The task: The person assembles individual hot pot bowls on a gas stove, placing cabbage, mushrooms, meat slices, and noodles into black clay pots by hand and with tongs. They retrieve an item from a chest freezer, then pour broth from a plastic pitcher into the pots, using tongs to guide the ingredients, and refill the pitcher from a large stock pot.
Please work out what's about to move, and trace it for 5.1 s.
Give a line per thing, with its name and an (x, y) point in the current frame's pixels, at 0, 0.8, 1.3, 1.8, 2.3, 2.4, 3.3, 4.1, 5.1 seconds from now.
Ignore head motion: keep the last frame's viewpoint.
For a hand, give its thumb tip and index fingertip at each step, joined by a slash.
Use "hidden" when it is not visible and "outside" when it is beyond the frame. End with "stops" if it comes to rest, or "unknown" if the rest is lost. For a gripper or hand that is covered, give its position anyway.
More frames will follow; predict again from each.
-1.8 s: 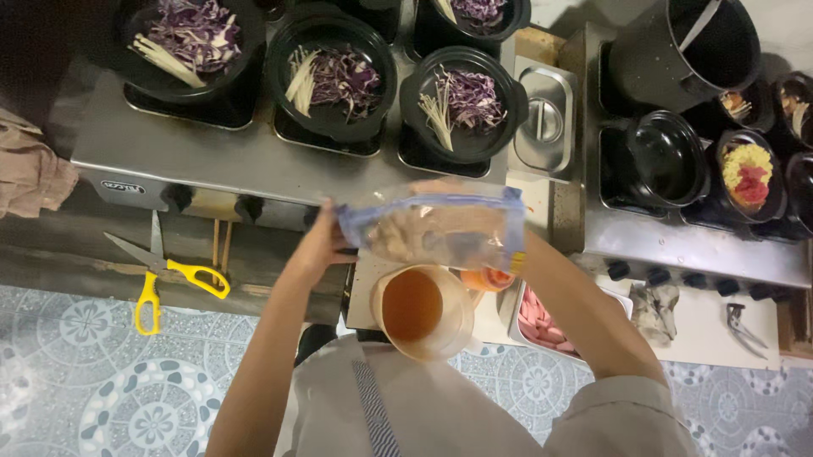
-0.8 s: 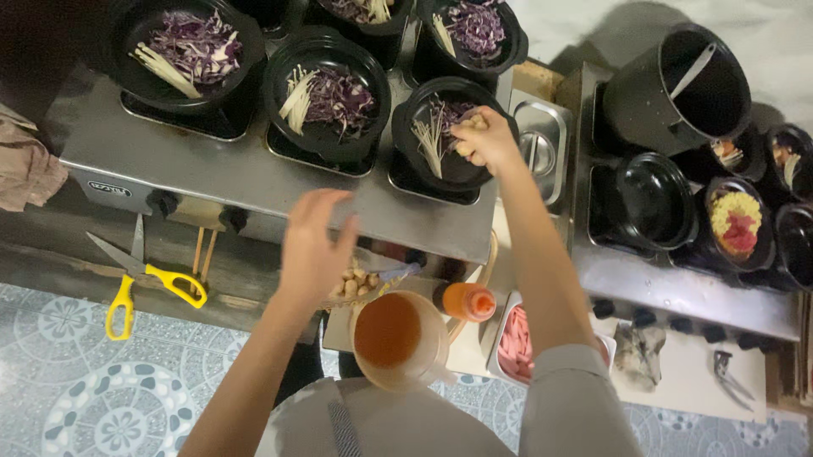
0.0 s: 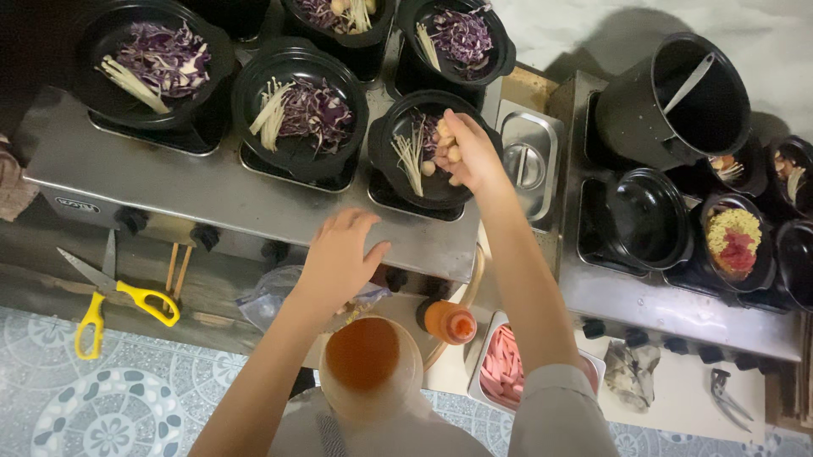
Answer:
clear plastic bag of fish balls: (290, 298) (290, 298) (290, 298) (290, 298) (233, 333) (223, 332) (253, 305) (284, 307) (310, 306)
handful of fish balls: (446, 142) (438, 162) (436, 152) (332, 112) hidden hidden hidden hidden hidden
left hand: (384, 248)/(374, 221) (363, 260)/(351, 234) (358, 259)/(346, 236) (304, 276)/(289, 247) (288, 247)/(278, 244) (289, 246)/(279, 245) (289, 259)/(283, 254) (285, 258)/(279, 247) (310, 281)/(290, 283)
right hand: (448, 111)/(444, 123) (429, 162)/(434, 162) (426, 141)/(425, 141) (313, 108)/(311, 90) (317, 275)/(310, 275) (325, 294)/(318, 292) (302, 294)/(301, 292) (312, 258)/(308, 245) (293, 322)/(305, 306)

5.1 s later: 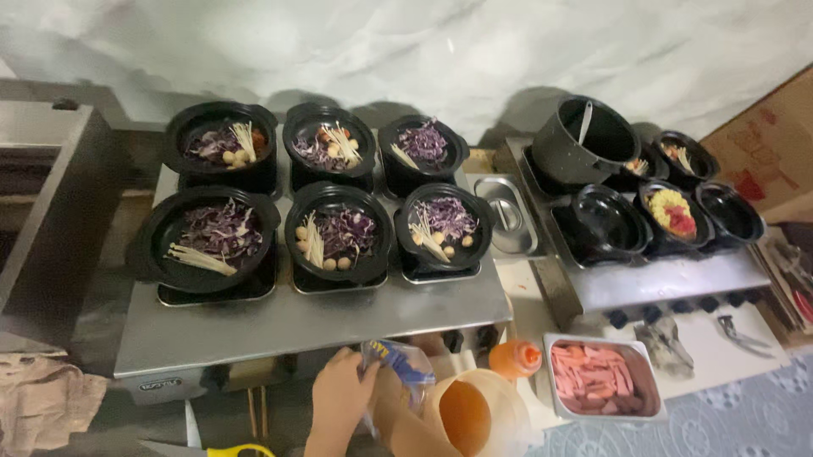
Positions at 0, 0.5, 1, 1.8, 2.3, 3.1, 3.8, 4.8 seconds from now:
handful of fish balls: hidden hidden hidden (296, 252) (222, 225) (239, 230) (191, 265) (191, 265)
left hand: (376, 364)/(358, 373) (378, 373)/(361, 376) (375, 367)/(359, 375) (287, 343)/(279, 345) (244, 347)/(232, 344) (272, 340)/(260, 336) (321, 347)/(306, 340) (370, 375)/(358, 374)
right hand: (369, 412)/(371, 395) (367, 417)/(369, 402) (371, 411)/(372, 398) (296, 264)/(285, 258) (211, 231)/(204, 220) (227, 205)/(221, 222) (322, 238)/(316, 249) (378, 418)/(367, 407)

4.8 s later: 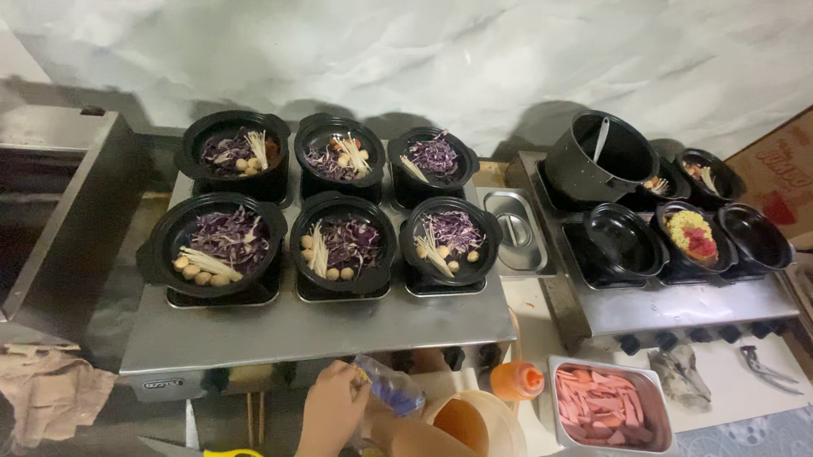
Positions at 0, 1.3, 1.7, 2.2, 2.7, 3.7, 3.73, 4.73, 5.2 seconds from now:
clear plastic bag of fish balls: (385, 391) (341, 395) (341, 395) (341, 395) (341, 395) hidden hidden hidden hidden
metal pot gripper tongs: (765, 368) (765, 368) (765, 368) (765, 368) (765, 368) (765, 368) (765, 368) (741, 380) (749, 380)
handful of fish balls: hidden (479, 195) (432, 165) (420, 163) (461, 164) hidden hidden hidden hidden
left hand: (367, 388)/(356, 386) (460, 281)/(445, 280) (449, 250)/(435, 251) (450, 259)/(433, 260) (454, 280)/(463, 276) outside outside (738, 414)/(708, 392) (748, 413)/(720, 402)
right hand: (374, 432)/(365, 420) (472, 194)/(461, 186) (423, 170)/(418, 158) (419, 168)/(414, 159) (488, 233)/(482, 229) outside outside (756, 400)/(755, 383) (755, 394)/(753, 394)

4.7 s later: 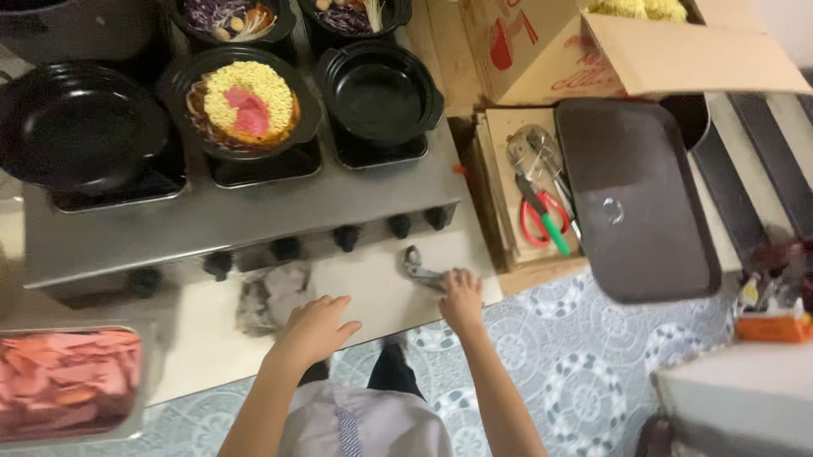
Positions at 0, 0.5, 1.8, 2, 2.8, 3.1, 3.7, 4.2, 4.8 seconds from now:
metal pot gripper tongs: (428, 273) (431, 273) (404, 152) (411, 157) (516, 340) (496, 322) (494, 318) (471, 174) (394, 59)
small empty black clay pot: (380, 93) (380, 93) (375, 90) (381, 92) (459, 282) (442, 274) (438, 268) (453, 263) (453, 263)
black clay pot with cabbage, fish balls and enoki: (353, 13) (353, 13) (353, 13) (353, 13) (353, 13) (353, 13) (353, 13) (353, 13) outside
left hand: (356, 326)/(346, 300) (417, 312)/(402, 302) (416, 202)/(417, 209) (398, 226)/(400, 227) (373, 283)/(373, 289) (382, 297)/(380, 301) (411, 281)/(408, 285) (443, 227)/(431, 202) (417, 92)/(416, 85)
right hand: (443, 293)/(445, 274) (440, 287)/(442, 287) (396, 157)/(402, 167) (405, 164)/(408, 168) (522, 358)/(528, 367) (503, 337)/(510, 342) (509, 330)/(506, 327) (488, 194)/(476, 186) (382, 45)/(389, 50)

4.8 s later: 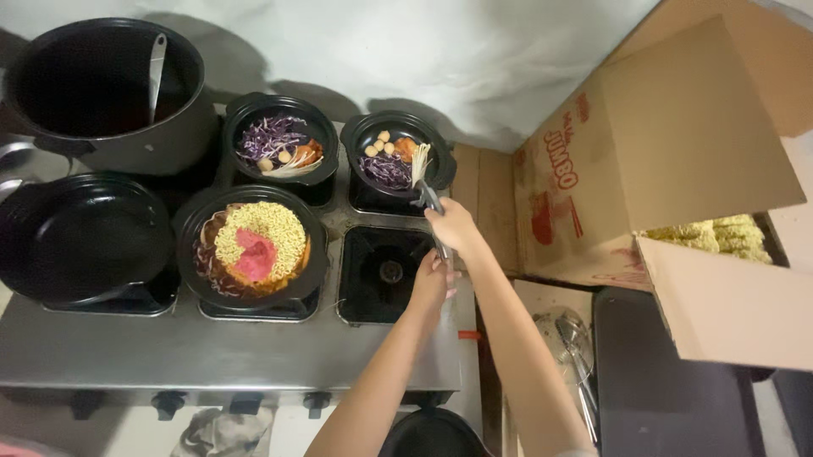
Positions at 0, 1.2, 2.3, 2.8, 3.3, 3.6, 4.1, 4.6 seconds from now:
metal pot gripper tongs: (434, 213) (438, 309) (162, 315) (156, 300) (293, 273) (466, 216) (454, 194) (454, 196)
black clay pot with cabbage, fish balls and enoki: (396, 157) (404, 256) (389, 263) stops
large empty black clay pot: (84, 241) (84, 241) (84, 241) (106, 234) (189, 178) (408, 141) (401, 152) (397, 159)
left hand: (447, 258)/(449, 245) (344, 425)/(356, 420) (185, 388)/(197, 350) (150, 391)/(170, 385) (183, 422)/(193, 414) (290, 371)/(291, 361) (345, 352)/(342, 346) (356, 362)/(353, 356)
right hand: (422, 206)/(430, 208) (432, 318)/(434, 329) (151, 331)/(175, 330) (138, 311)/(182, 297) (290, 304)/(317, 285) (458, 225)/(466, 245) (455, 206)/(465, 222) (455, 203)/(460, 219)

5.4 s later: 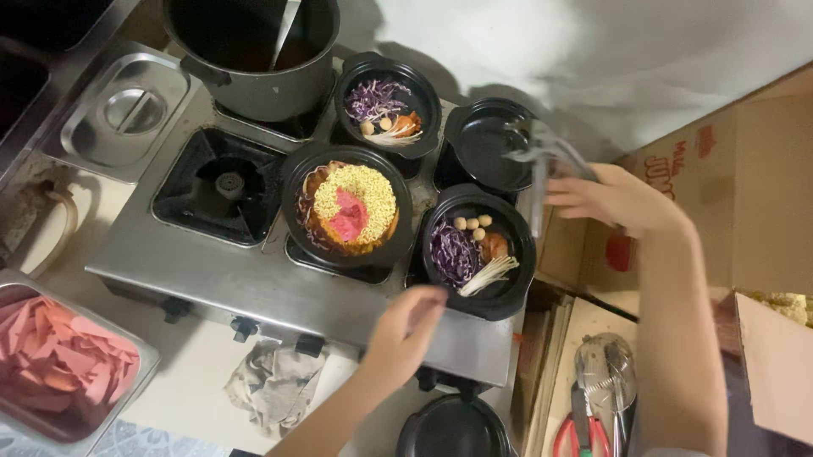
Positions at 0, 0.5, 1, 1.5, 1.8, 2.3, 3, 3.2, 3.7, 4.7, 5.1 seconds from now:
metal pot gripper tongs: (550, 159) (434, 165) (420, 160) (427, 142) (387, 109) (354, 140) (354, 157) (344, 166) (371, 152) (353, 151) (341, 155)
left hand: (439, 311)/(437, 293) (477, 227)/(473, 217) (463, 210)/(466, 199) (459, 210)/(462, 195) (396, 189)/(387, 170) (321, 168)/(320, 167) (328, 160)/(333, 162) (325, 157)/(331, 165) (254, 151)/(272, 151) (269, 174)/(286, 185) (263, 179)/(282, 191)
right hand: (561, 181)/(548, 177) (442, 166)/(438, 175) (416, 161)/(426, 172) (426, 135)/(429, 153) (389, 94)/(389, 119) (373, 123)/(371, 152) (369, 139)/(383, 149) (367, 140)/(381, 146) (380, 124)/(371, 139) (367, 127)/(365, 131) (358, 128)/(357, 130)

